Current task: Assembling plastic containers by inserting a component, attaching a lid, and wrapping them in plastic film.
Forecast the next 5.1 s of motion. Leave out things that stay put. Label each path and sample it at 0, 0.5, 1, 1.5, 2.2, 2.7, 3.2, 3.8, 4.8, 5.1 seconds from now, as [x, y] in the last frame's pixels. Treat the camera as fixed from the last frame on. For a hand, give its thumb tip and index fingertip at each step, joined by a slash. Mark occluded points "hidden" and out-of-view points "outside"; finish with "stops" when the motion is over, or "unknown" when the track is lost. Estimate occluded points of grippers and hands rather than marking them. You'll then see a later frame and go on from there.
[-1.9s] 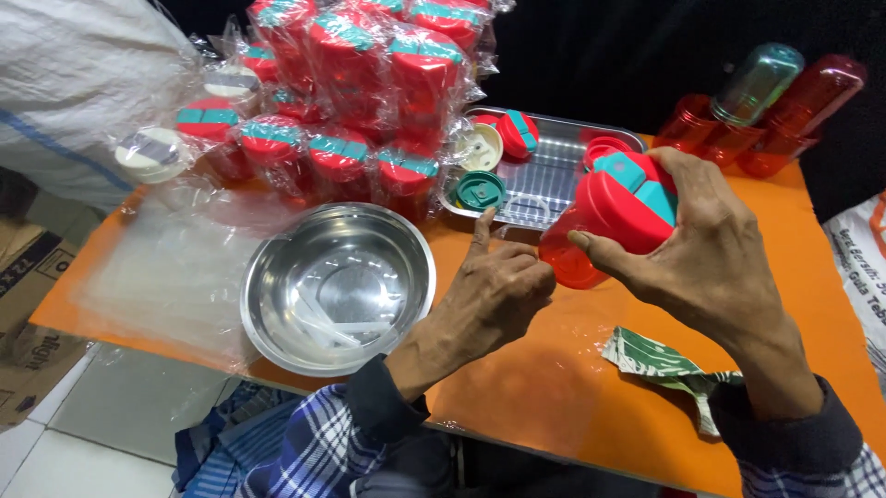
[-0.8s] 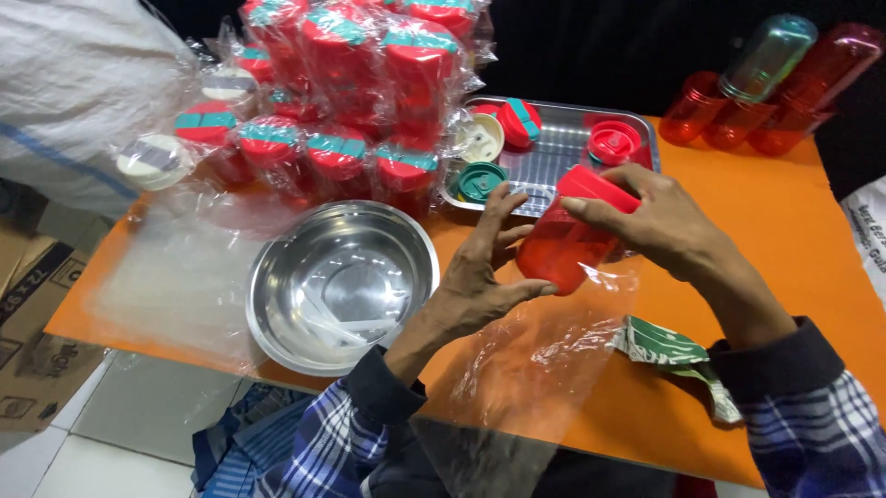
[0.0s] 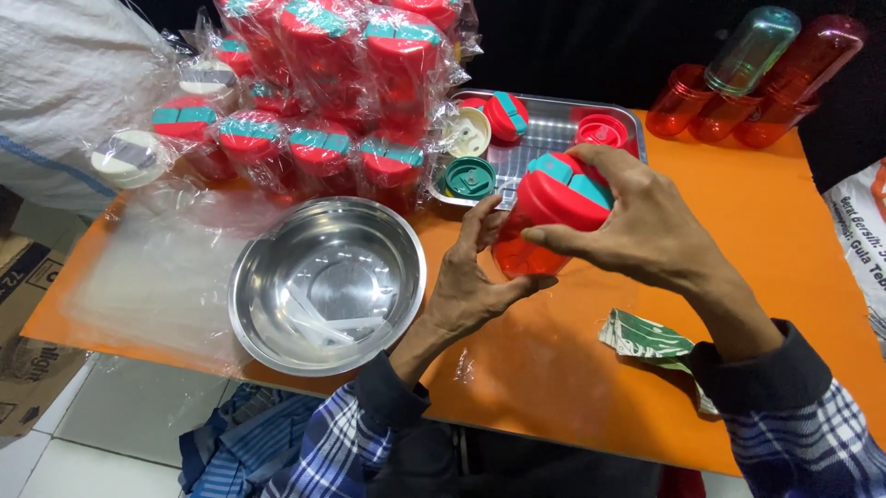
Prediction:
red tumbler with red and teal lid: [550, 214] [543, 238] [546, 232] [529, 260] [518, 280] [514, 290] [521, 291] stops
clear plastic bag: [526, 339] [533, 321] [531, 334] [509, 307] [518, 314] [514, 318] [519, 318] [518, 313] [524, 287] [530, 283]
left hand: [551, 282]/[503, 191] [549, 273]/[487, 186] [542, 308]/[511, 220] [526, 278]/[485, 191] [540, 313]/[490, 220] [500, 280]/[482, 240] [499, 262]/[492, 262] [482, 243]/[486, 249] [485, 218]/[485, 212] [518, 263]/[483, 243]
right hand: [531, 234]/[566, 151] [525, 276]/[545, 176] [524, 250]/[545, 165] [517, 279]/[518, 195] [554, 244]/[547, 226] [557, 255]/[546, 244] [546, 258]/[572, 276] [575, 251]/[586, 278] [603, 226]/[628, 242] [566, 263]/[600, 239]

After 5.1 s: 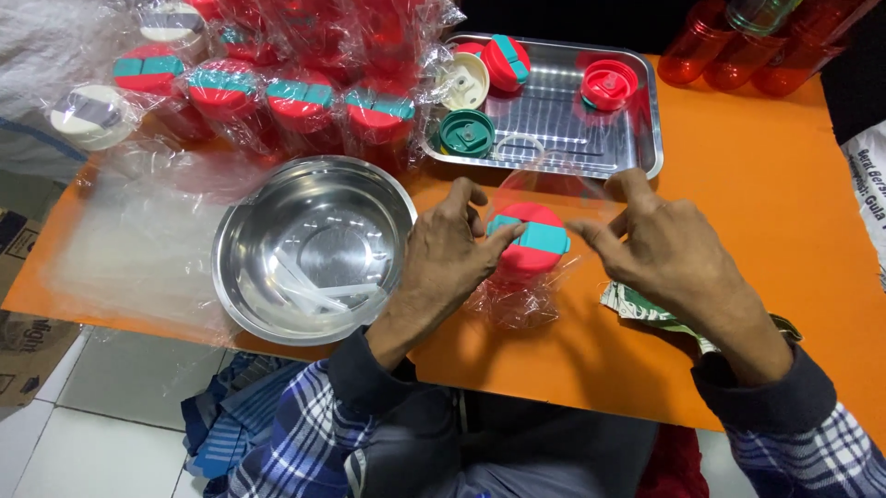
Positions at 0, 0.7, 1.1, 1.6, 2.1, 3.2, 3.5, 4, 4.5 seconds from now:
red tumbler with red and teal lid: [526, 255] [527, 281] [537, 256] [530, 237] [533, 228] [533, 237] [531, 236] [543, 227] [552, 230]
clear plastic bag: [533, 249] [547, 236] [552, 212] [533, 204] [553, 201] [547, 221] [547, 221] [560, 204] [560, 202]
left hand: [521, 227]/[483, 206] [482, 187]/[485, 196] [482, 174]/[489, 175] [498, 142]/[496, 155] [533, 288]/[492, 189] [516, 268]/[502, 217] [517, 267]/[499, 215] [551, 283]/[484, 195] [515, 216]/[560, 149]
right hand: [572, 227]/[610, 200] [626, 193]/[619, 166] [636, 170]/[623, 157] [594, 154]/[562, 152] [552, 226]/[564, 208] [568, 248]/[529, 178] [552, 262]/[516, 177] [560, 196]/[564, 201] [655, 207]/[597, 149]

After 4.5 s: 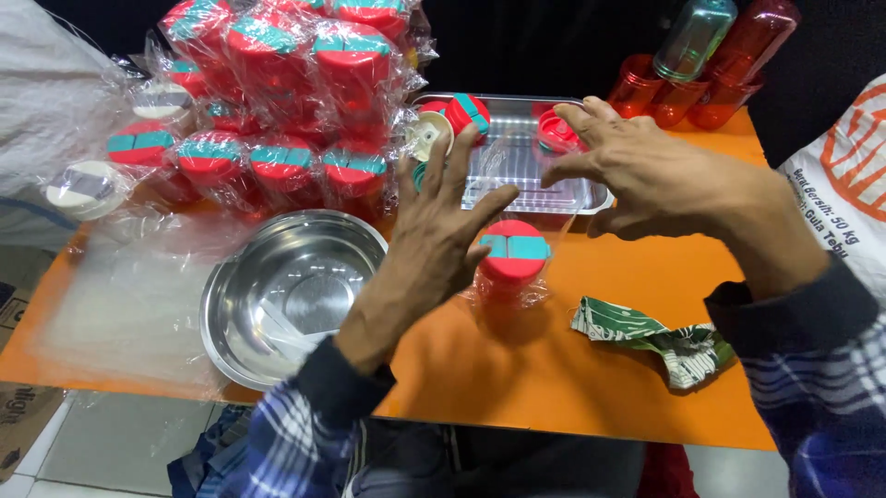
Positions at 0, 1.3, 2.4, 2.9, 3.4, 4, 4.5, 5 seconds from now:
left hand: [483, 250]/[512, 190] [473, 203]/[464, 204] [520, 257]/[479, 163] [516, 241]/[487, 173] [499, 216]/[494, 206] [496, 218]/[502, 208] [481, 233]/[498, 230] [519, 257]/[496, 239]
right hand: [601, 234]/[545, 188] [614, 192]/[601, 191] [536, 264]/[587, 151] [524, 253]/[565, 156] [531, 219]/[532, 190] [546, 218]/[532, 210] [547, 234]/[537, 238] [557, 245]/[547, 259]

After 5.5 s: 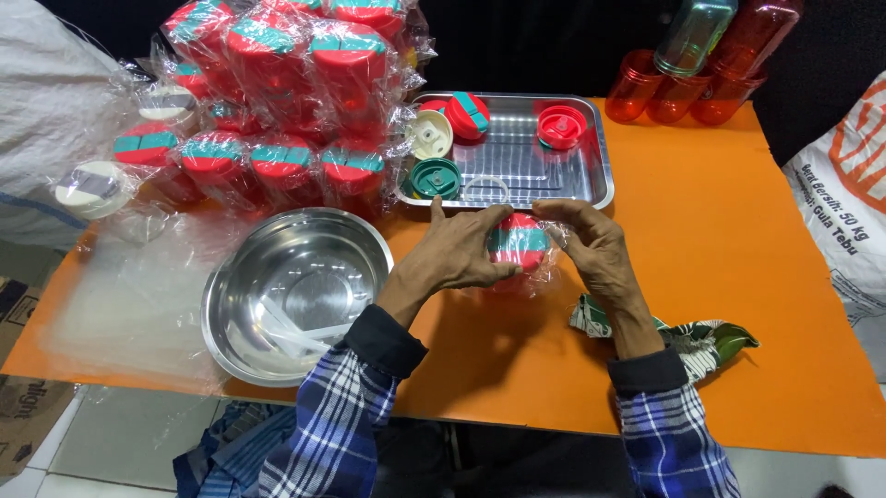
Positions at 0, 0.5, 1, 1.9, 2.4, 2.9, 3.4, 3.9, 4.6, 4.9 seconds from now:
red tumbler with red and teal lid: [518, 252] [515, 252] [517, 253] [505, 247] [498, 255] [498, 257] [502, 255] stops
clear plastic bag: [522, 255] [522, 252] [525, 253] [503, 251] [486, 257] [487, 257] [491, 253] [490, 253] [496, 252] [498, 252]
left hand: [526, 272]/[512, 217] [522, 281]/[512, 212] [516, 291]/[519, 213] [511, 288]/[507, 189] [479, 287]/[441, 246] [454, 262]/[464, 265] [442, 225]/[456, 226] [437, 226]/[450, 223] [433, 218]/[460, 223] [446, 211]/[466, 216]
right hand: [546, 228]/[538, 208] [545, 267]/[541, 271] [547, 280]/[552, 276] [480, 257]/[504, 200] [483, 256]/[500, 209] [475, 273]/[504, 208] [473, 273]/[518, 204] [475, 275]/[520, 207] [474, 288]/[542, 206] [477, 292]/[545, 210]

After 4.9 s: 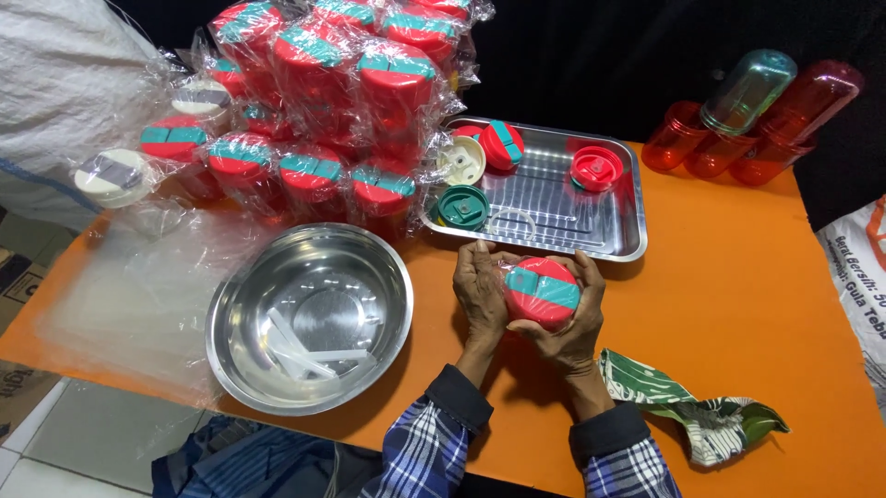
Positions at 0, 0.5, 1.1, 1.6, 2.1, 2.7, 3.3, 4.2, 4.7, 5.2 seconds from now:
left hand: [482, 241]/[501, 247] [473, 249]/[494, 255] [471, 245]/[493, 250] [475, 246]/[494, 252] [480, 252]/[490, 249] [481, 278]/[484, 261] [498, 264]/[513, 240] [481, 237]/[521, 233] [537, 301]/[534, 247] [508, 270]/[512, 236]
right hand: [505, 329]/[585, 253] [508, 317]/[570, 267] [504, 313]/[571, 268] [507, 309]/[572, 271] [508, 307]/[576, 270] [510, 305]/[583, 264] [542, 349]/[574, 263] [563, 304]/[585, 247] [567, 307]/[608, 241] [546, 295]/[561, 264]

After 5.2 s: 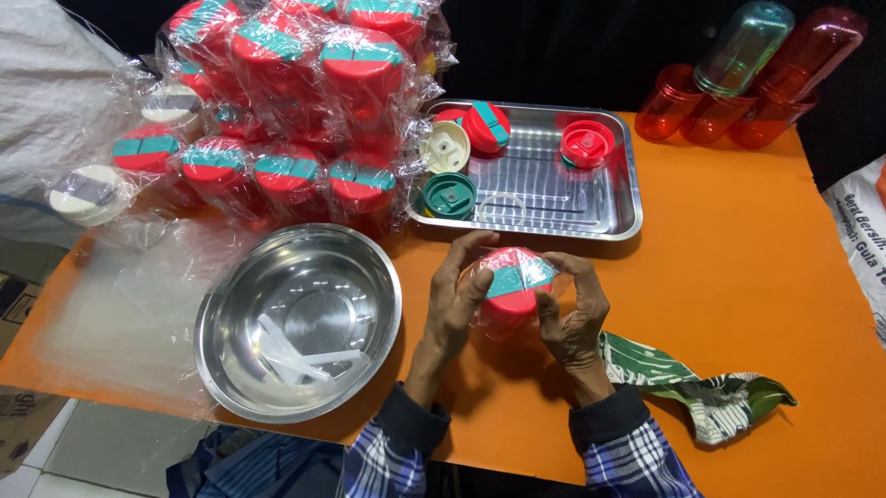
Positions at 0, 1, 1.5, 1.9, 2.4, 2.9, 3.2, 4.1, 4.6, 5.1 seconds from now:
red tumbler with red and teal lid: [512, 289] [513, 293] [510, 298] [513, 296] [513, 297] [505, 301] [502, 304] [505, 299] [521, 294] [524, 299]
clear plastic bag: [514, 289] [513, 293] [513, 300] [516, 298] [514, 296] [505, 301] [502, 304] [505, 299] [521, 294] [526, 299]
left hand: [490, 270]/[494, 231] [477, 268]/[497, 258] [461, 278]/[473, 238] [536, 312]/[509, 249] [522, 340]/[511, 253] [520, 353]/[498, 231] [502, 355]/[490, 237] [509, 340]/[479, 267] [502, 336]/[517, 250] [470, 333]/[514, 256]
right hand: [534, 290]/[550, 255] [536, 305]/[543, 274] [596, 333]/[565, 256] [539, 323]/[538, 254] [525, 311]/[536, 262] [518, 350]/[491, 232] [502, 353]/[480, 235] [500, 337]/[513, 258] [512, 332]/[525, 248] [505, 338]/[524, 260]

